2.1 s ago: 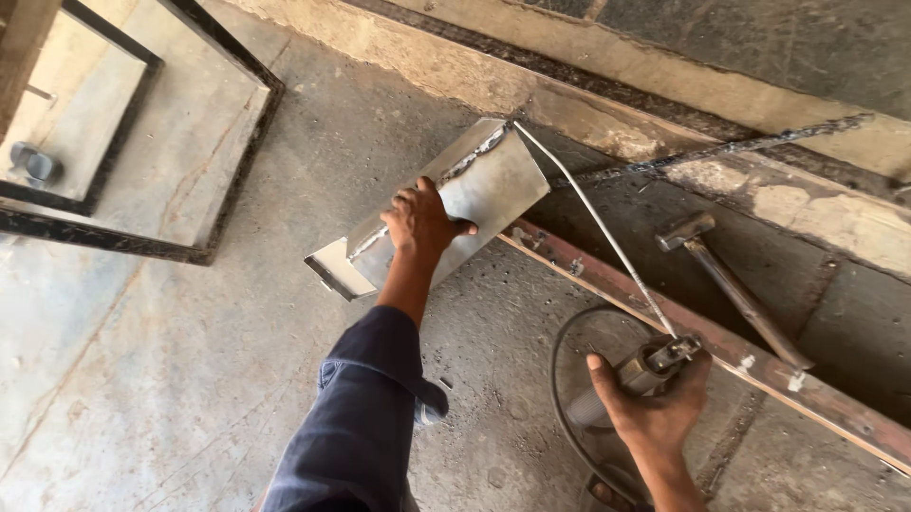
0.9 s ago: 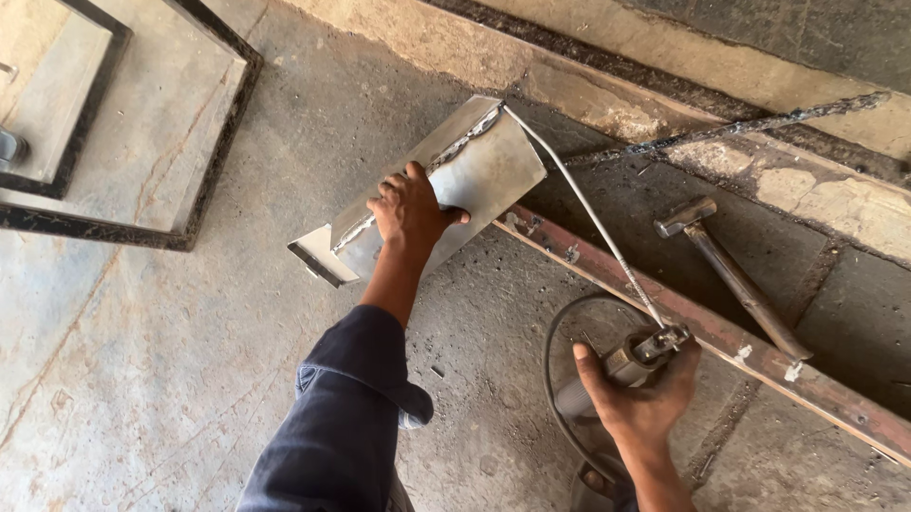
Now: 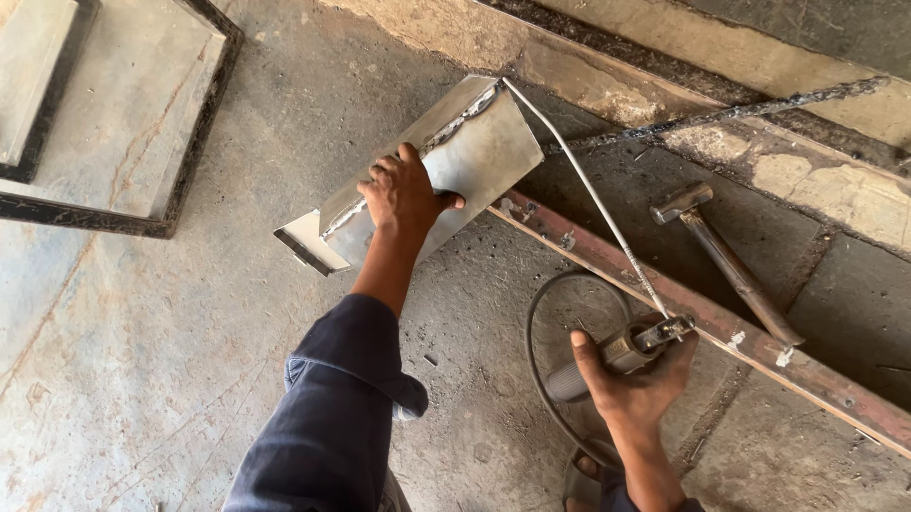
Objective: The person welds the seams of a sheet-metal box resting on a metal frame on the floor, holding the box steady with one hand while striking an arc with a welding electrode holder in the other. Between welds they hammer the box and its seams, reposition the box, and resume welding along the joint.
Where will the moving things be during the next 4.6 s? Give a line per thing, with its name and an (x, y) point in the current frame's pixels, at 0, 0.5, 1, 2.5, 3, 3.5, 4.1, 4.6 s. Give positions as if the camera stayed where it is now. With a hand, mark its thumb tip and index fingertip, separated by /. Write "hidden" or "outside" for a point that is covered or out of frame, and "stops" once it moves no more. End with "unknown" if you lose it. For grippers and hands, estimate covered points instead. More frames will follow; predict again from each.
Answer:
welding electrode holder with rod and cable: (621, 354) (623, 355) (650, 358) (628, 356) (635, 357) (648, 363) (635, 353) (652, 354)
right hand: (582, 340)/(646, 323) (580, 339)/(645, 326) (610, 337)/(667, 323) (593, 341)/(655, 323) (603, 334)/(642, 323) (613, 348)/(677, 332) (598, 339)/(656, 317) (643, 328)/(667, 309)

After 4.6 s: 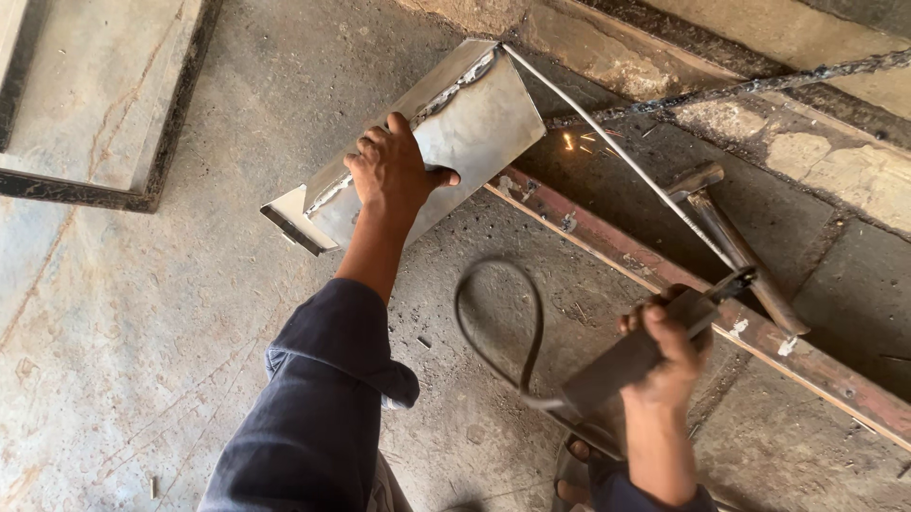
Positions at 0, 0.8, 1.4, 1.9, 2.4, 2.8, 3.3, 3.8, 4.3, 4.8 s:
welding electrode holder with rod and cable: (652, 341) (634, 346) (634, 350) (639, 356) (635, 354) (637, 355) stops
right hand: (644, 316)/(669, 296) (594, 334)/(656, 311) (593, 334)/(663, 312) (599, 337)/(664, 322) (599, 337)/(657, 318) (593, 341)/(663, 320) (601, 339)/(660, 322) stops

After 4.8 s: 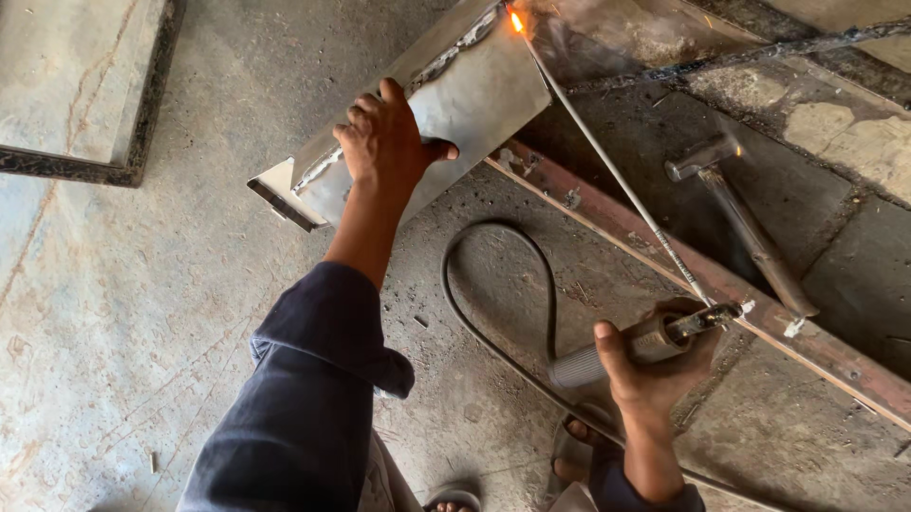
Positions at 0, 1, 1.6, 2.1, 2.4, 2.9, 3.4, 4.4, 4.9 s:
left hand: (456, 157)/(386, 106) (456, 156)/(386, 103) (457, 154)/(385, 90) (458, 156)/(386, 102) (457, 154)/(383, 90) (456, 155)/(384, 102) (455, 155)/(384, 101) (456, 153)/(379, 89) (454, 153)/(379, 88)
right hand: (606, 324)/(671, 301) (610, 330)/(672, 312) (605, 327)/(671, 312) (611, 328)/(671, 312) (608, 330)/(670, 319) (614, 334)/(677, 315) (607, 331)/(678, 309) (611, 337)/(677, 315) (613, 339)/(674, 321)

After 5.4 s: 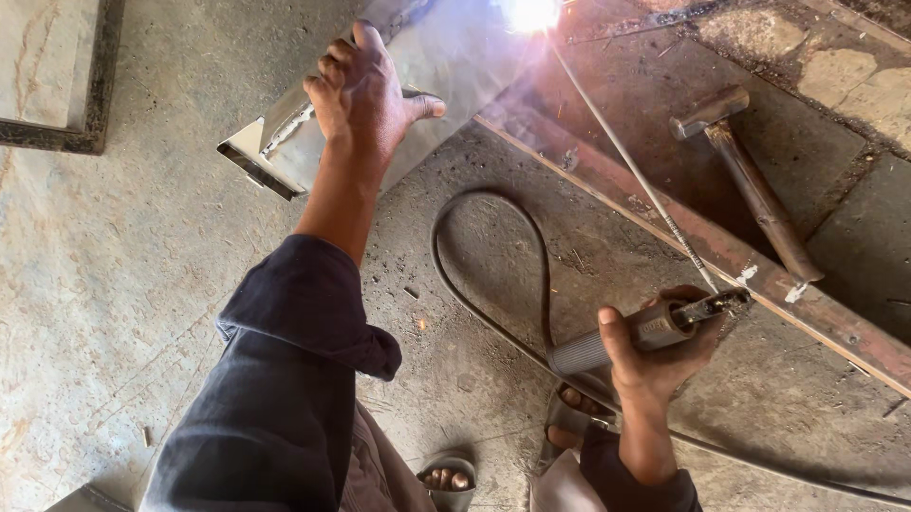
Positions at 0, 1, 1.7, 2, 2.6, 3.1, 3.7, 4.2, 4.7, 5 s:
sheet-metal box: (403, 71) (403, 72) (400, 77) (400, 77) (399, 75) (405, 98) (430, 137) (383, 101) (376, 92) (380, 106)
welding electrode holder with rod and cable: (651, 329) (654, 333) (654, 336) (655, 334) (862, 443) outside outside outside outside outside
hammer: (747, 181) (747, 181) (747, 181) (747, 181) (747, 181) (747, 181) (747, 181) (747, 181) (743, 174) (741, 161)
left hand: (440, 112)/(359, 42) (438, 111)/(353, 27) (436, 107)/(353, 28) (437, 108)/(352, 25) (439, 120)/(355, 49) (414, 142)/(383, 70) (450, 206)/(402, 83) (413, 179)/(354, 59) (405, 151)/(335, 67) (412, 145)/(347, 62)
right hand: (611, 310)/(678, 290) (611, 316)/(685, 297) (613, 322)/(689, 305) (614, 320)/(682, 305) (788, 384)/(884, 365) (877, 306)/outside (834, 286)/(892, 307) (851, 266)/outside (715, 186)/(767, 170) (702, 174)/(759, 164)

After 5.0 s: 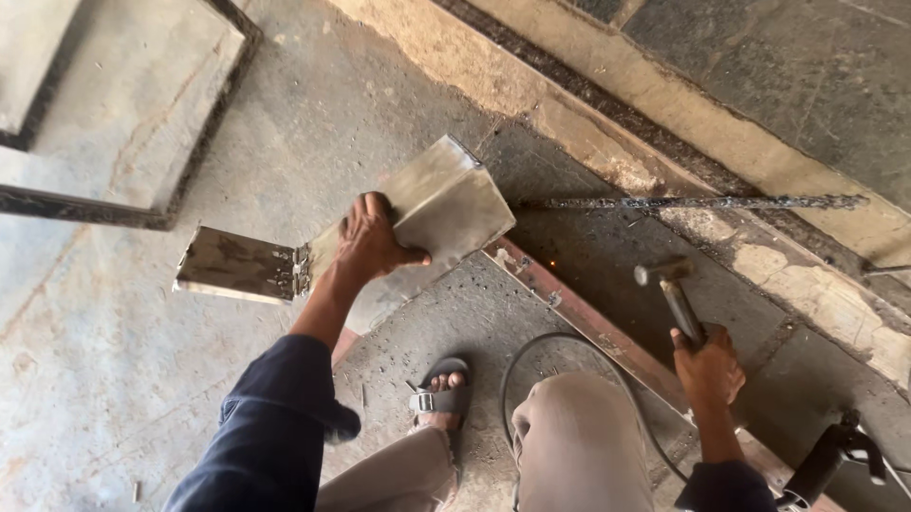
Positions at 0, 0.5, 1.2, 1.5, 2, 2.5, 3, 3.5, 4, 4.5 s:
hammer: (686, 321) (574, 279) (583, 279) (571, 267) (574, 244) (575, 238) (574, 245) (576, 257) (640, 332) (672, 356)
left hand: (431, 264)/(389, 195) (441, 275)/(400, 189) (448, 275)/(404, 192) (456, 270)/(404, 191) (466, 271)/(414, 193) (468, 270)/(410, 194) (471, 271)/(409, 192) (468, 270)/(404, 193) (461, 267)/(402, 197) (454, 270)/(400, 199)
right hand: (664, 316)/(710, 314) (592, 252)/(569, 274) (600, 252)/(575, 282) (589, 244)/(571, 270) (601, 217)/(583, 251) (606, 213)/(593, 248) (607, 216)/(589, 249) (594, 229)/(583, 261) (639, 303)/(633, 321) (794, 385)/(819, 405)

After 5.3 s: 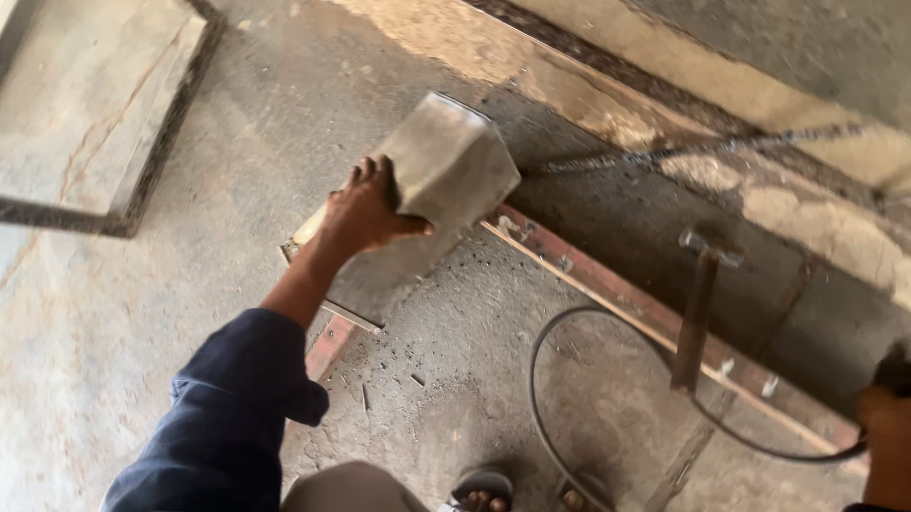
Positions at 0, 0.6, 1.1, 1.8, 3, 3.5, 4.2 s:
welding electrode holder with rod and cable: (891, 387) (735, 396) (627, 376) (623, 367) (620, 365) stops
left hand: (435, 237)/(384, 156) (437, 218)/(387, 166) (420, 212)/(375, 189) (410, 223)/(376, 161) (406, 219)/(371, 159) (405, 219)/(370, 160) (401, 215)/(359, 180)
right hand: (858, 365)/(872, 378) (705, 361)/(710, 359) (576, 352)/(593, 349) (572, 342)/(588, 343) (578, 345)/(594, 341) (572, 341)/(589, 339) (573, 345)/(599, 338)

